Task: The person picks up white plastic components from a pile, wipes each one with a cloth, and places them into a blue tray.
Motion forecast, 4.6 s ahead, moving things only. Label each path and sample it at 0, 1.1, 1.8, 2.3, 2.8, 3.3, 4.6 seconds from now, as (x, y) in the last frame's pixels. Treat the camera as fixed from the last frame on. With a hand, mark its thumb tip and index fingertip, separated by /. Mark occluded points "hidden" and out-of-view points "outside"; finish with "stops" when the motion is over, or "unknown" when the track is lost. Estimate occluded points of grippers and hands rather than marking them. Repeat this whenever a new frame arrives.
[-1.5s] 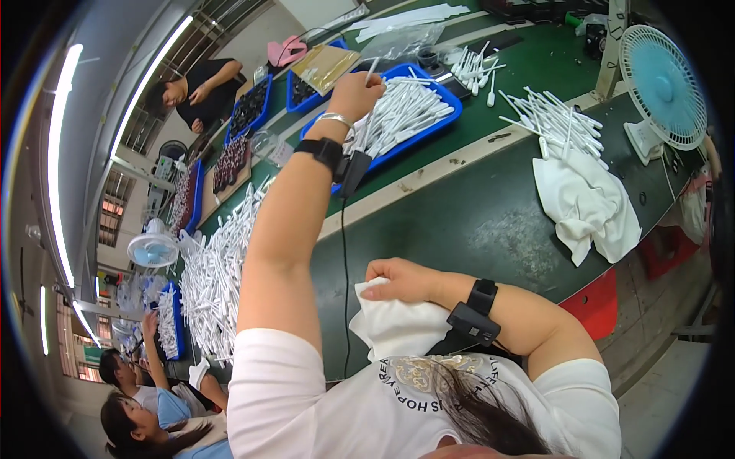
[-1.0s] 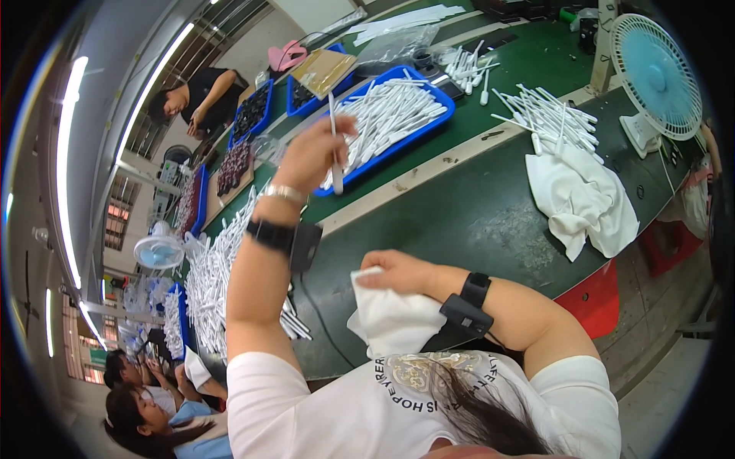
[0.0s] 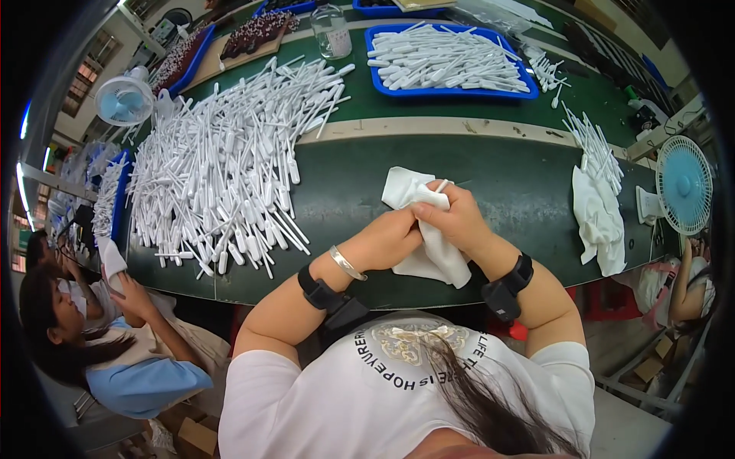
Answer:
white wiping cloth: (431, 235) (426, 230) (423, 239) (451, 219) (438, 224) (457, 190) (430, 230)
white plastic stick component: (434, 195) (416, 162) (432, 168) (435, 214) (423, 205) (429, 180) (371, 175)
left hand: (427, 224)/(430, 214) (404, 196)/(403, 193) (410, 208)/(412, 200) (424, 230)/(424, 229) (414, 222)/(409, 215) (405, 207)/(400, 199) (363, 169)/(377, 173)
right hand: (423, 199)/(423, 192) (444, 197)/(447, 184) (436, 193)/(425, 190) (464, 170)/(458, 167) (447, 179)/(442, 175) (488, 151)/(480, 146) (428, 194)/(420, 196)

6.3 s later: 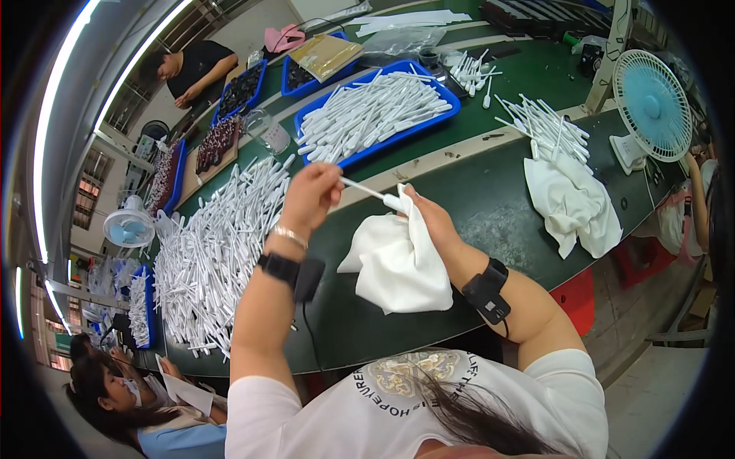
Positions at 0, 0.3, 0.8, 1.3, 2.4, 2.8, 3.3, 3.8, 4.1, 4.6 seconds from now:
white wiping cloth: (399, 262) (399, 261) (384, 243) (401, 264) (399, 273) (390, 281) (393, 274) (384, 303) (376, 303) (378, 310)
white plastic stick component: hidden hidden hidden hidden hidden (269, 325) (328, 257) (360, 236) (368, 240) (384, 252)
left hand: (334, 169)/(337, 173) (363, 94)/(366, 97) (227, 348)/(314, 299) (203, 422)/(289, 447) (283, 315)/(273, 322) (263, 314)/(267, 317) (316, 296)/(330, 286) (363, 276)/(371, 273) (369, 280)/(370, 269) (377, 295)/(375, 279)
right hand: (407, 190)/(397, 208) (398, 201)/(392, 216) (398, 204)/(394, 217) (398, 200)/(398, 218) (390, 211)/(390, 227) (384, 249)/(396, 214) (394, 251)/(394, 239) (381, 261)/(370, 259) (376, 264)/(367, 252) (376, 276)/(371, 268)

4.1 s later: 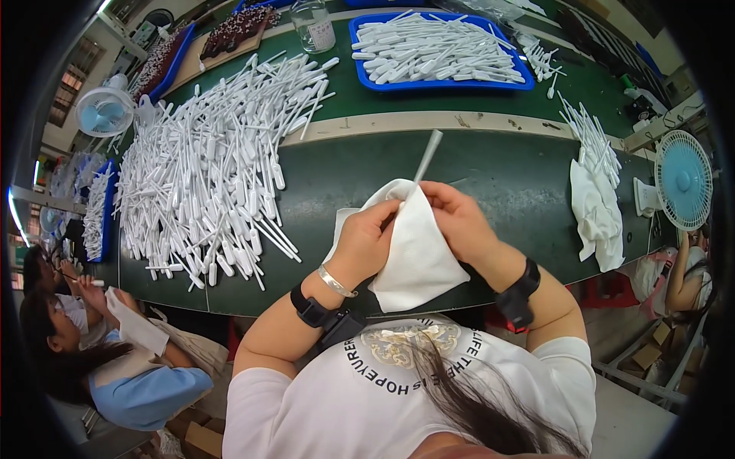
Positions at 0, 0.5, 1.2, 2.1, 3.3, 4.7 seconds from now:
white wiping cloth: (411, 252) (410, 260) (439, 232) (453, 196) (403, 233) (414, 235)
white plastic stick component: (418, 178) (435, 196) (413, 235) (432, 207) (350, 202) (362, 196)
left hand: (408, 223)/(410, 211) (415, 243)/(415, 224) (412, 251)/(418, 236) (404, 235)/(405, 234) (345, 190)/(358, 196) (348, 193)/(351, 191)
right hand: (423, 208)/(413, 191) (418, 221)/(413, 211) (442, 197)/(438, 187) (484, 163)/(477, 153) (409, 230)/(402, 219) (426, 192)/(412, 196)

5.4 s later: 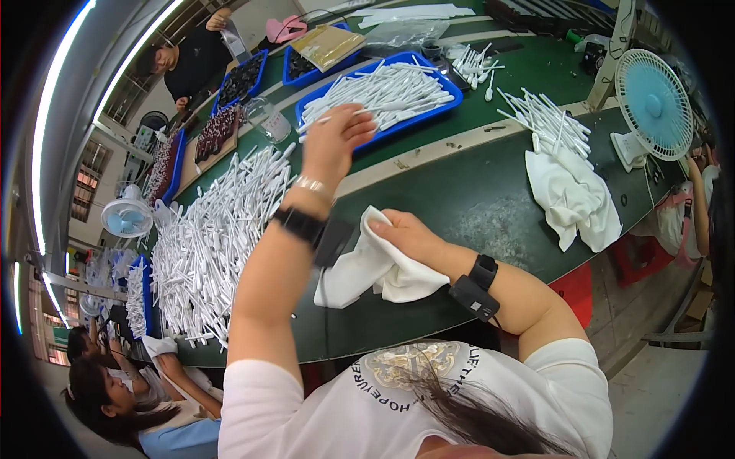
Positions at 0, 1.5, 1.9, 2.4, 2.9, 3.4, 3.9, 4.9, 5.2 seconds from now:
white wiping cloth: (377, 264) (376, 268) (383, 263) (384, 279) (403, 302) (376, 272) (377, 271) (371, 244) (358, 248)
white plastic stick component: hidden (245, 291) (287, 265) (397, 173) hidden hidden hidden hidden hidden
left hand: (350, 111)/(359, 109) (263, 303)/(256, 307) (289, 288)/(297, 287) (393, 190)/(383, 187) (468, 89)/(461, 89) (344, 223)/(355, 215) (253, 317)/(246, 308) (380, 246)/(379, 245) (385, 259)/(388, 260)
right hand: (373, 223)/(368, 229) (378, 225)/(371, 231) (385, 219)/(375, 222) (364, 242)/(361, 235) (349, 252)/(339, 232) (369, 241)/(369, 238) (382, 234)/(373, 235) (391, 219)/(376, 218) (383, 227)/(374, 231)

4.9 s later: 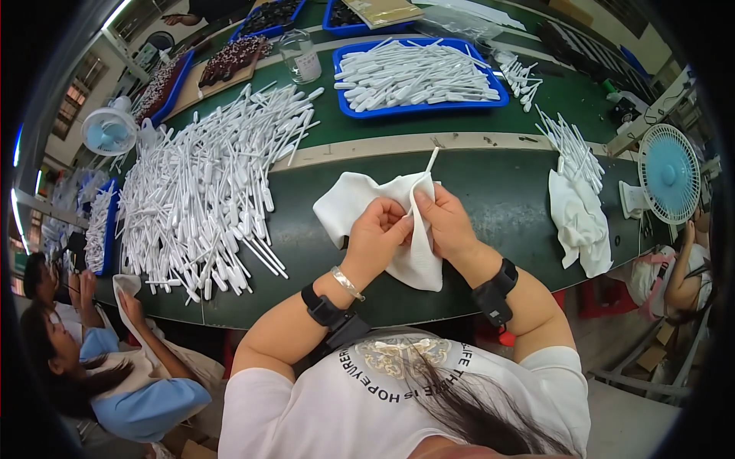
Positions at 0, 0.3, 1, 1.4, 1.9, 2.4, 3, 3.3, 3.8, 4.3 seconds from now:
white wiping cloth: (396, 212) (383, 213) (411, 215) (396, 231) (407, 215) (393, 221) (435, 186) (402, 214) (424, 196) (422, 218)
white plastic stick component: (425, 178) (420, 188) (392, 182) (413, 176) (430, 197) (434, 203) (403, 186) (417, 181) (410, 221) (394, 219)
left hand: (406, 217)/(403, 216) (409, 232)/(409, 233) (393, 215)/(392, 218) (402, 225)/(401, 216) (409, 237)/(408, 228) (392, 232)/(393, 227) (376, 216)/(377, 220) (394, 221)/(398, 226) (396, 226)/(398, 238) (357, 219)/(358, 232)
right hand: (425, 191)/(407, 186) (418, 197)/(403, 199) (429, 217)/(422, 204) (417, 206)/(401, 193) (422, 201)/(414, 189) (409, 217)/(401, 206) (467, 171)/(458, 158) (405, 220)/(396, 205) (454, 176)/(444, 168) (469, 196)/(456, 190)

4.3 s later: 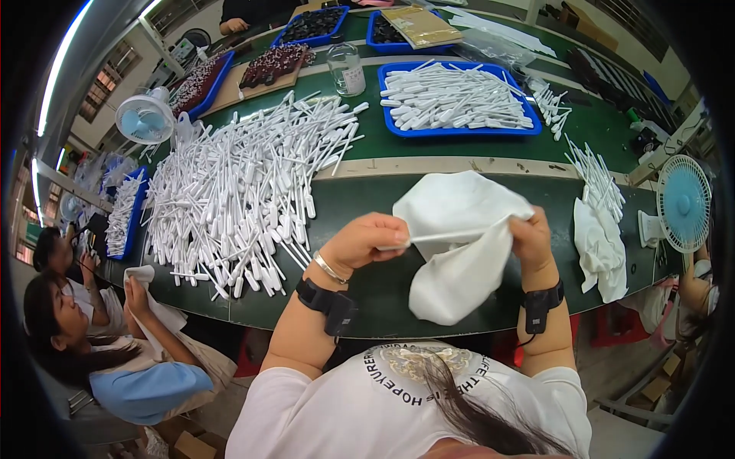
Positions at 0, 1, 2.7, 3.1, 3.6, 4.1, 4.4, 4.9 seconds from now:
white wiping cloth: (462, 239) (435, 277) (456, 275) (455, 272) (450, 269) stops
white plastic stick component: (436, 238) (375, 208) hidden hidden hidden hidden hidden hidden
left hand: (403, 234)/(401, 247) (370, 190)/(380, 203) (439, 120)/(432, 124) (472, 98)/(467, 95) (358, 148)/(358, 144) (271, 243)/(272, 242) (280, 237)/(279, 240) (275, 242)/(277, 238)
right hand: (506, 220)/(494, 214) (439, 242)/(433, 246) (451, 209)/(445, 229) (443, 219)/(440, 238) (451, 221)/(448, 232) (456, 217)/(454, 232) stops

